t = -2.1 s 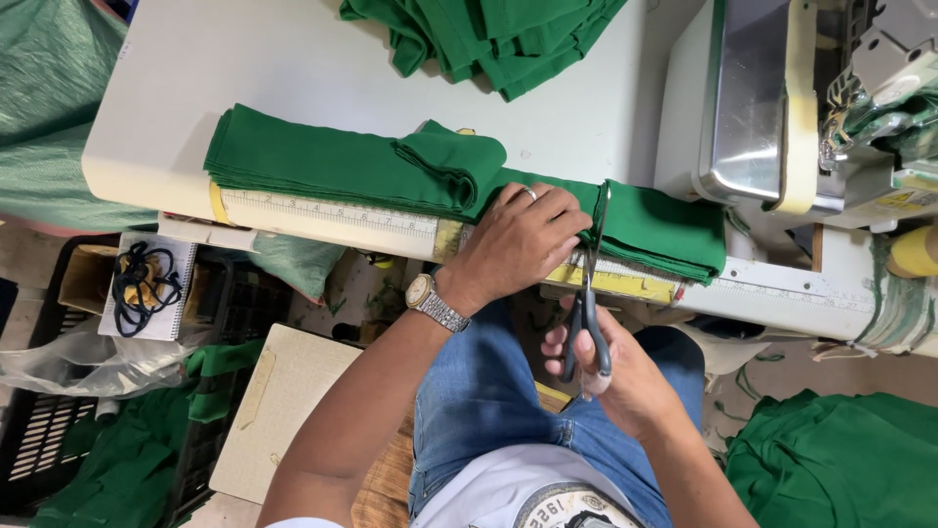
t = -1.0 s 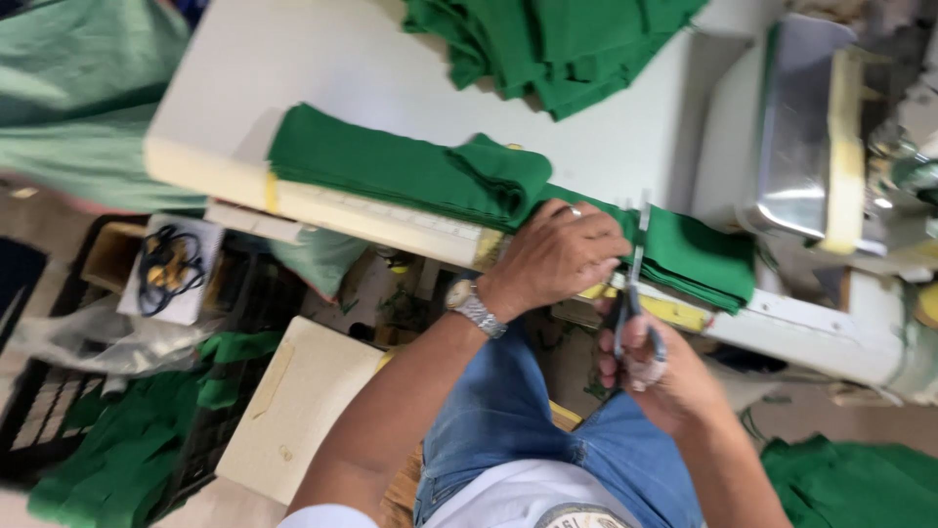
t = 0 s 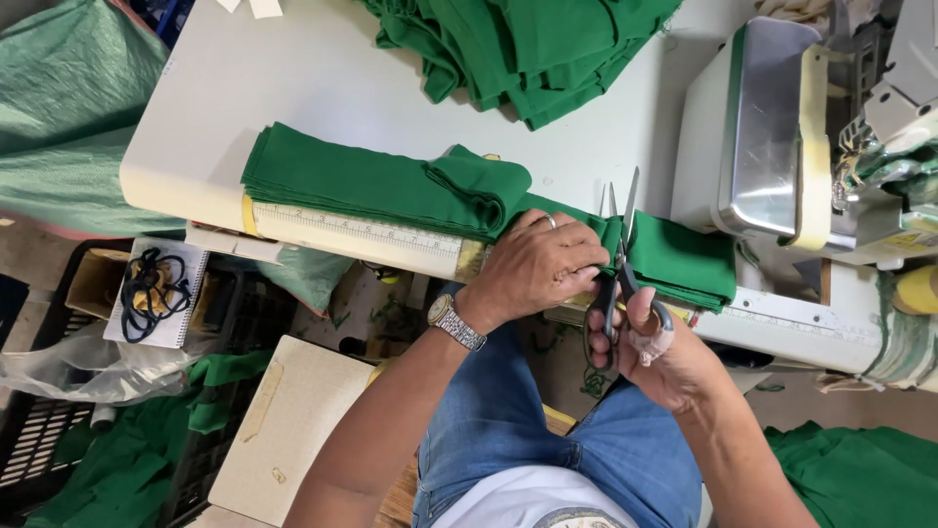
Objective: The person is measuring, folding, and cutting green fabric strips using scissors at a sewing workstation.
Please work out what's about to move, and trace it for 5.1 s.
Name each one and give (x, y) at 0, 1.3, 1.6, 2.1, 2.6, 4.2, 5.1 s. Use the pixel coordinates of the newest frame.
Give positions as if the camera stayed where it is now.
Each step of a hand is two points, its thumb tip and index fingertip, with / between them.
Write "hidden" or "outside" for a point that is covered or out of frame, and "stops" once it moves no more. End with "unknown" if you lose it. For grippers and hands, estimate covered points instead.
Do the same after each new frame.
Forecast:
black-handled scissors: (620, 271) (600, 358) (599, 321) (596, 320) (603, 308) outside outside
stack of short green fabric pieces: (683, 260) (683, 260) (683, 260) (683, 260) (683, 260) (683, 260) (933, 444)
left hand: (599, 270)/(601, 261) (582, 275)/(590, 267) (588, 272)/(590, 267) (590, 277)/(587, 271) (587, 283)/(587, 277) (431, 228)/(432, 219) unknown
right hand: (639, 286)/(591, 301) (595, 403)/(568, 376) (586, 358)/(570, 343) (581, 357)/(565, 341) (599, 339)/(570, 333) (872, 349)/(865, 339) (909, 437)/(896, 433)

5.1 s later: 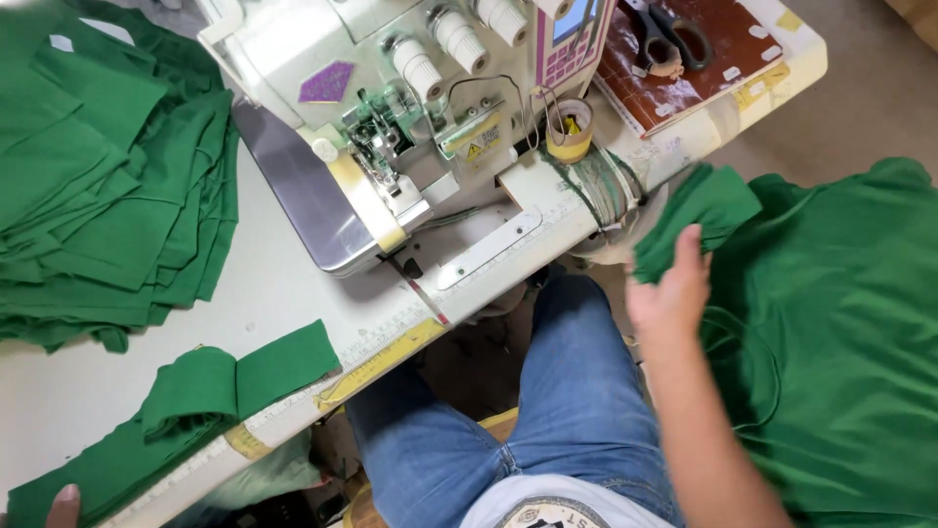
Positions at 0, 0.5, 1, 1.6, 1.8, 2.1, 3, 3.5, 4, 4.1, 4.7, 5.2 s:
stack of long green fabric strips: (196, 417) (202, 415) (149, 450) outside outside (265, 438) (266, 361) (131, 407) stops
green fabric strip: hidden hidden hidden hidden hidden hidden hidden (418, 292) (357, 307) (348, 322) (530, 362) (423, 388)
right hand: (681, 227)/(683, 225) (636, 181)/(648, 149) (623, 297)/(612, 288) (285, 519)/(234, 389) outside/(372, 486) (506, 353)/(485, 314) (554, 303)/(547, 284) (440, 273)/(449, 278) (485, 216)/(509, 247) (504, 223)/(513, 243) (650, 274)/(629, 272) (476, 332)/(467, 337)

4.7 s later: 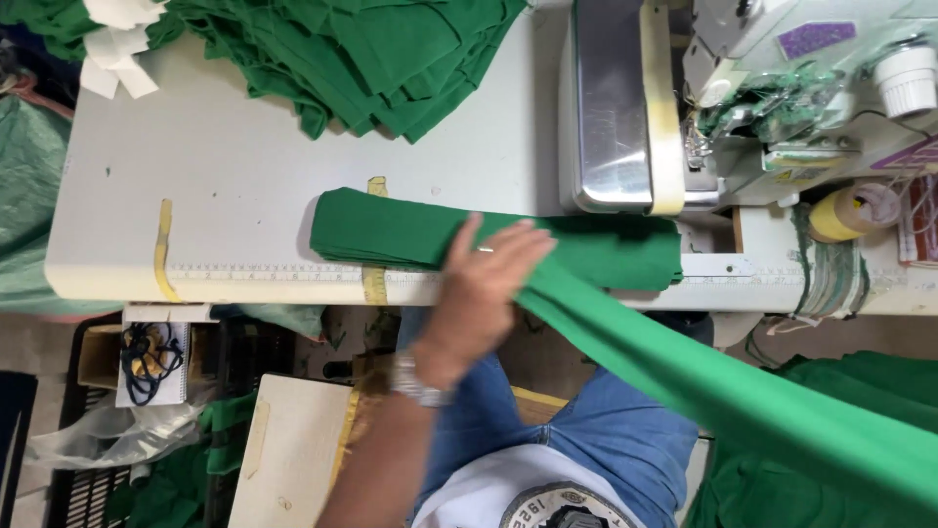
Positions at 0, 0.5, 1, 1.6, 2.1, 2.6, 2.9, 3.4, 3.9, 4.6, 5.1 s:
green fabric strip: (725, 393) (615, 351) (613, 352) (649, 309) (676, 185) (676, 206) (676, 183) (622, 99) stops
left hand: (501, 281)/(555, 246) (603, 337)/(618, 336) (636, 326)/(621, 320) (668, 272)/(680, 253) (669, 142)/(692, 154) (670, 165)/(697, 171) (665, 138)/(690, 147) (655, 252)/(662, 236) (645, 251)/(646, 251) (513, 250)/(537, 187) (380, 222)/(382, 173)
right hand: (879, 393)/(850, 376) (651, 328)/(635, 326) (632, 321)/(607, 324) (702, 268)/(674, 266) (704, 187)/(716, 179) (710, 207)/(710, 174) (709, 186)/(720, 169) (742, 280)/(741, 271) (696, 263)/(676, 259) (683, 224)/(702, 272) (752, 238)/(741, 232)

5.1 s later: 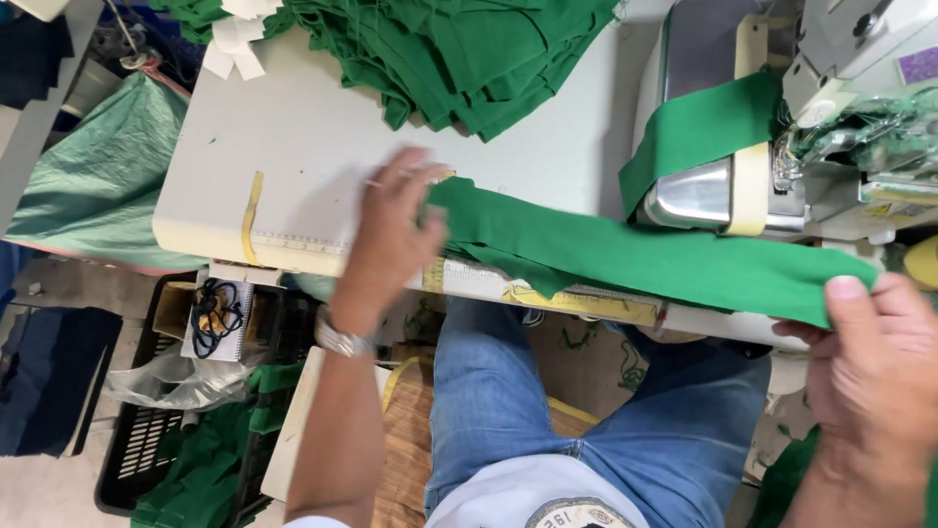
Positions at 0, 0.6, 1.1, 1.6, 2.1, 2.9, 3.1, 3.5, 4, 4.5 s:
green fabric strip: (660, 264) (722, 325) (699, 377) (679, 380) (709, 336) (755, 161) (724, 128) stops
green fabric strip: hidden hidden (533, 228) (533, 228) (533, 228) (533, 228) (533, 228) (548, 258) (564, 240) (699, 357)
left hand: (447, 221)/(456, 175) (477, 222)/(484, 200) (710, 349)/(723, 347) (707, 345)/(702, 349) (727, 302)/(734, 270) (763, 130)/(739, 128) (667, 142)/(662, 143) (557, 220)/(565, 193) (542, 185)/(537, 169) (660, 337)/(688, 346)
right hand: (835, 283)/(823, 275) (899, 403)/(886, 366) (722, 352)/(699, 343) (709, 359)/(690, 349) (757, 317)/(729, 315) (802, 209)/(822, 222) (791, 297)/(797, 300) (594, 280)/(610, 256) (609, 282)/(620, 267) (745, 340)/(740, 318)

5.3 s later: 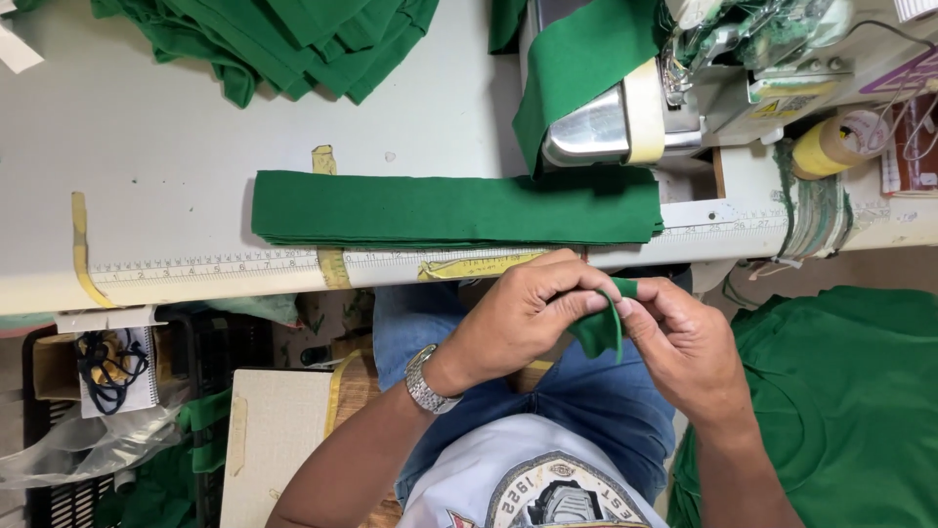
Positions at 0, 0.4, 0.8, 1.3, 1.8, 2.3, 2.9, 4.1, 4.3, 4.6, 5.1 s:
green fabric strip: (598, 326) (597, 336) (617, 315) (658, 141) (623, 34) (598, 44) stops
green fabric strip: hidden hidden hidden hidden hidden (649, 207) (624, 207) (619, 327) (620, 324) (602, 329) (595, 314)
left hand: (606, 294)/(616, 291) (612, 298)/(608, 302) (624, 280)/(623, 256) (677, 96)/(670, 108) (592, 52)/(592, 49) (629, 218)/(628, 223) (616, 206)/(622, 201) (638, 292)/(644, 284) (645, 296)/(628, 295) (628, 306)/(606, 296) (618, 303)/(619, 258)
right hand: (629, 303)/(612, 293) (626, 311)/(603, 305) (642, 280)/(629, 283) (690, 134)/(700, 129) (712, 188)/(723, 191) (734, 236)/(719, 229) (662, 199)/(640, 209) (645, 282)/(626, 287) (642, 285)/(621, 296) (626, 298)/(610, 306) (633, 280)/(602, 297)

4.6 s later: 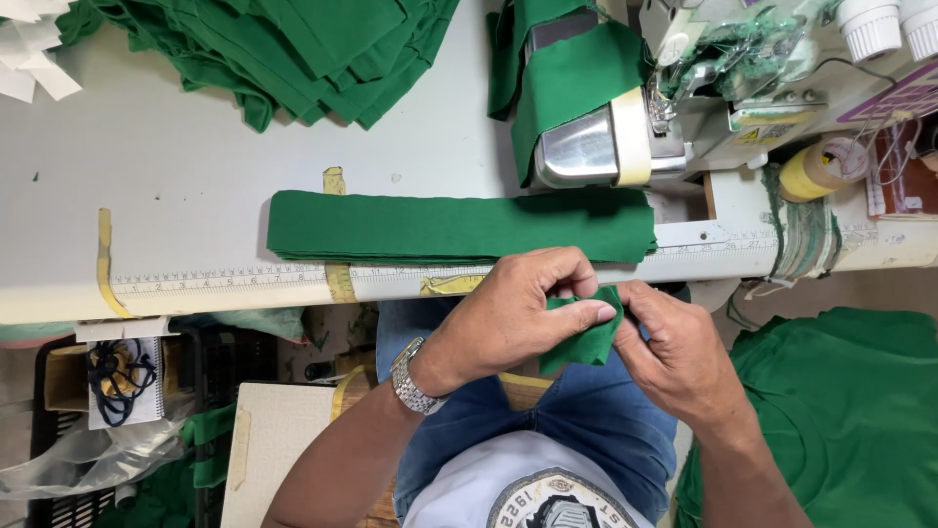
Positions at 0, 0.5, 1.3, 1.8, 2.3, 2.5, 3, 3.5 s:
green fabric strip: (586, 337) (581, 324) (649, 162) (593, 65) (583, 69) stops
green fabric strip: hidden hidden hidden hidden (642, 223) (641, 228) (495, 215) (616, 310)
left hand: (607, 313)/(586, 304) (601, 313)/(602, 270) (640, 119)/(654, 134) (558, 70)/(573, 55) (622, 233)/(620, 237) (624, 233)/(630, 236) (248, 212)/(268, 173) (613, 275)/(626, 270)
right hand: (609, 307)/(595, 316) (616, 290)/(587, 307) (679, 162)/(690, 158) (712, 228)/(724, 227) (723, 246)/(710, 241) (681, 242)/(661, 240) (713, 209)/(710, 235) (627, 273)/(608, 265)

